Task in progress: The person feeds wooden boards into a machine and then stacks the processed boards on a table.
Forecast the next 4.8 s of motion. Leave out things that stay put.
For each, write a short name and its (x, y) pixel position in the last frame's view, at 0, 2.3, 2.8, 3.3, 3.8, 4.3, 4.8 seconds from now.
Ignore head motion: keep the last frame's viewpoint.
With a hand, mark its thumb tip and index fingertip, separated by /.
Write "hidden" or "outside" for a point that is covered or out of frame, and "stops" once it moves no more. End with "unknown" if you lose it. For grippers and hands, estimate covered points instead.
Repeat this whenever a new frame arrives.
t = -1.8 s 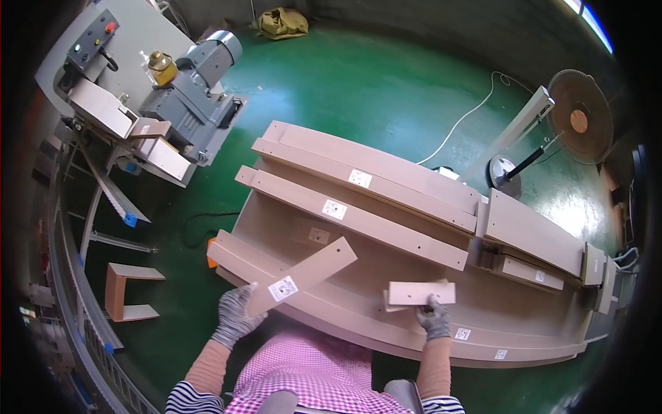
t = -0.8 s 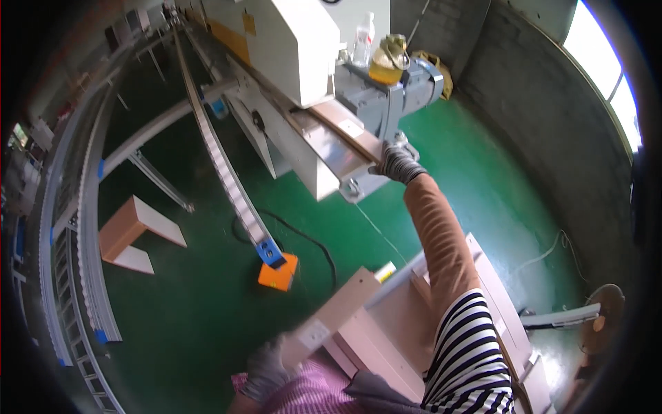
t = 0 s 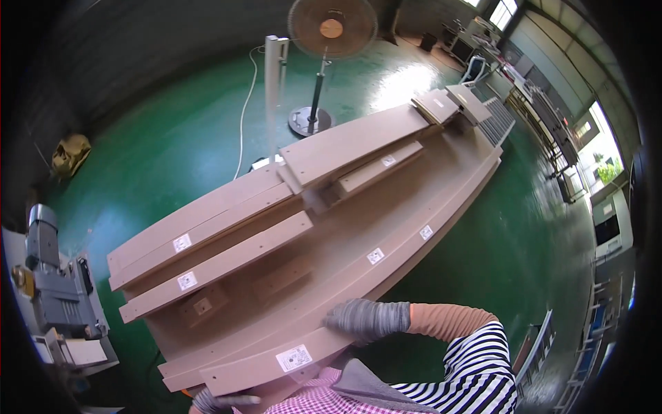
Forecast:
bunch of short drilled boards: (281, 278) (281, 278) (281, 278) (281, 278) (281, 278) (281, 287) (242, 309)
long narrow board with white label: (281, 362) (380, 163) stops
narrow board with white label: hidden (49, 342) (52, 343) (88, 349) (185, 341) (203, 356) (179, 377)
left hand: (255, 400)/(258, 377) (134, 374)/(135, 365) (64, 333)/(69, 327) (146, 363)/(147, 355) (224, 361)/(237, 354) (198, 360)/(202, 353) (178, 383)/(184, 374)
right hand: (352, 337)/(329, 323) (390, 185)/(386, 191) (347, 304)/(341, 302) (179, 354)/(185, 340) (245, 355)/(239, 340) (292, 288)/(281, 273) (251, 315)/(236, 296)

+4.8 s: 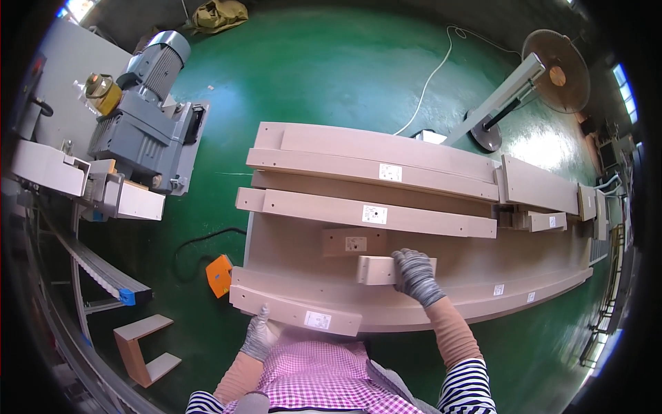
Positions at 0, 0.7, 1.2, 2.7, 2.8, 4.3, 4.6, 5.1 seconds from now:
bunch of short drilled boards: (394, 270) (365, 242) stops
narrow board with white label: (296, 314) (391, 294) (432, 270) (440, 273) (440, 273) hidden hidden hidden
narrow board with white label and small red tag: hidden (106, 175) (106, 175) (424, 300) (428, 298) (440, 267) stops
left hand: (267, 307)/(273, 296) (354, 282)/(364, 278) (349, 254)/(355, 252) (377, 284)/(371, 274) (381, 283)/(375, 274) (151, 240)/(161, 230) (119, 225)/(136, 215) (122, 201)/(149, 189)
right hand: (399, 280)/(398, 255) (442, 300)/(442, 291) (476, 269)/(481, 258) (457, 313)/(455, 303) (459, 309)/(457, 299) (414, 291)/(422, 280) (367, 280)/(373, 269) (326, 271)/(330, 261)

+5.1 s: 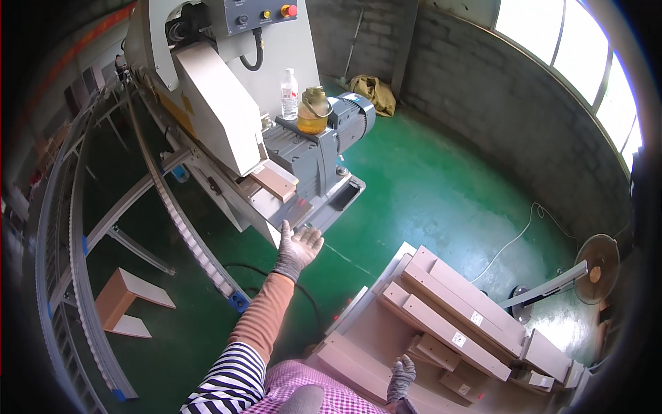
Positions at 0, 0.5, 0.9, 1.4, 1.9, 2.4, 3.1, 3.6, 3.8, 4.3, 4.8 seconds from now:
long narrow board with white label: (540, 381) (540, 381) (540, 381) (540, 381) (540, 381) (540, 381) (538, 379) (493, 409) (470, 401) (453, 388) (458, 391)
narrow board with white label: (273, 181) (284, 192) (380, 282) (462, 402) (462, 390) (495, 394) (495, 394) (495, 394) (495, 394) hidden hidden
left hand: (285, 220)/(308, 228) (300, 206)/(307, 209) (392, 325)/(389, 318) (423, 379)/(420, 369) (424, 372)/(416, 361) (482, 399)/(494, 382) (521, 382)/(533, 366) (471, 413)/(486, 397) (440, 401)/(454, 385) (425, 384)/(418, 369) (442, 385)/(431, 376)
right hand: (399, 362)/(404, 356) (390, 366)/(394, 360) (404, 348)/(407, 335) outside (469, 398)/(474, 397) (514, 407)/(510, 403) outside outside/(488, 413) (479, 406)/(471, 404) (474, 404)/(469, 408) (486, 399)/(480, 401)

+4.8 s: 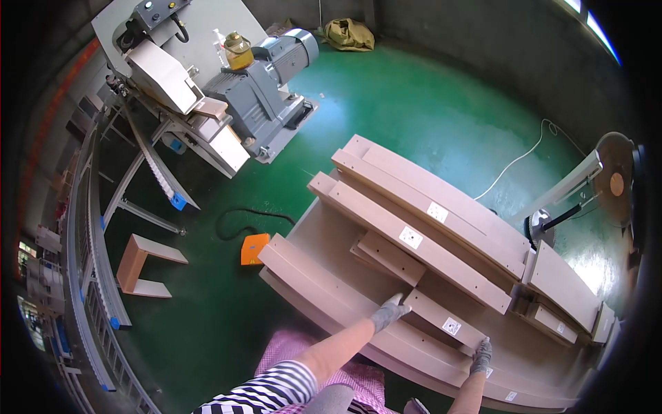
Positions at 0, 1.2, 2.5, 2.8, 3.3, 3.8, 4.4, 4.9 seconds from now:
long narrow board with white label: (446, 322) (428, 308) hidden hidden hidden hidden hidden hidden
narrow board with square red sticker: (211, 108) (299, 220) (448, 321) (445, 321) (452, 319) (461, 321) stops
left hand: (410, 308)/(400, 296) (347, 272)/(353, 267) (403, 308)/(402, 294) (406, 293)/(393, 284) (418, 296)/(414, 292) (425, 302)/(416, 293) (216, 212)/(233, 203) (192, 164)/(209, 158)
right hand: (487, 337)/(481, 340) (348, 280)/(359, 269) (480, 341)/(484, 341) (474, 339)/(482, 341) (486, 333)/(486, 329) (495, 335)/(505, 337) (381, 306)/(380, 302) (327, 268)/(326, 267)

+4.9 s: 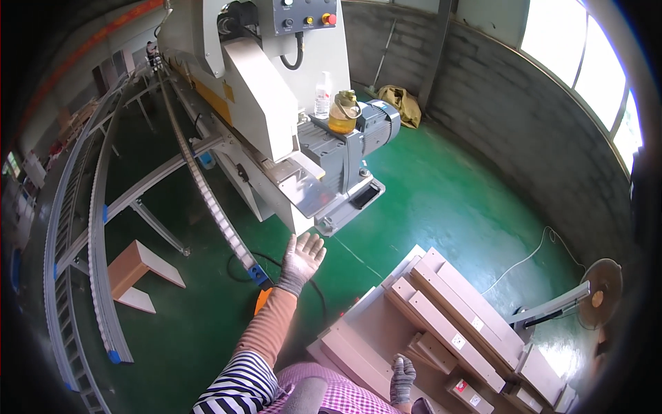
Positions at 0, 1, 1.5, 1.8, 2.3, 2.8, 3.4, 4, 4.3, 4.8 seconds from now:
narrow board with white label: hidden (309, 174) (373, 236) (448, 311) (472, 410) (474, 398) stops
left hand: (293, 235)/(309, 234) (320, 186)/(339, 195) (389, 281)/(388, 277) (433, 369)/(434, 362) (457, 393)/(455, 382) (451, 384)/(454, 373) (416, 357)/(417, 349) (303, 234)/(310, 230) (294, 219)/(303, 217) (288, 212)/(299, 212)
right hand: (400, 359)/(397, 358) (381, 361)/(378, 360) (402, 338)/(404, 328) (425, 375)/(430, 364) outside (480, 410)/(487, 410) (456, 410)/(468, 406) (389, 355)/(392, 348) (376, 352)/(379, 346) (361, 351)/(363, 346)

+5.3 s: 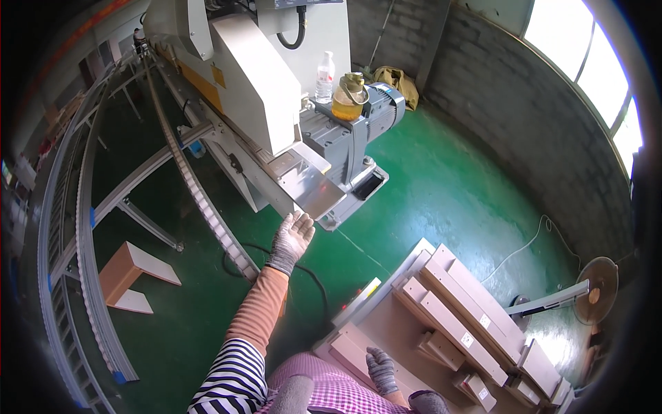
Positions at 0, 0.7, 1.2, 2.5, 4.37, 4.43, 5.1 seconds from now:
narrow board with red edge strip: hidden hidden hidden (360, 226) (477, 393) (476, 392) (485, 392)
left hand: (288, 215)/(298, 212) (289, 216)/(299, 214) (297, 223)/(307, 222) (375, 258)/(378, 255) (457, 385)/(473, 374) (458, 384)/(473, 374) (394, 308)/(383, 288)
right hand: (368, 356)/(368, 351) (369, 357)/(369, 352) (369, 357)/(369, 351) (405, 351)/(403, 342) (483, 404)/(487, 394) (483, 403)/(487, 393) (450, 400)/(464, 392)

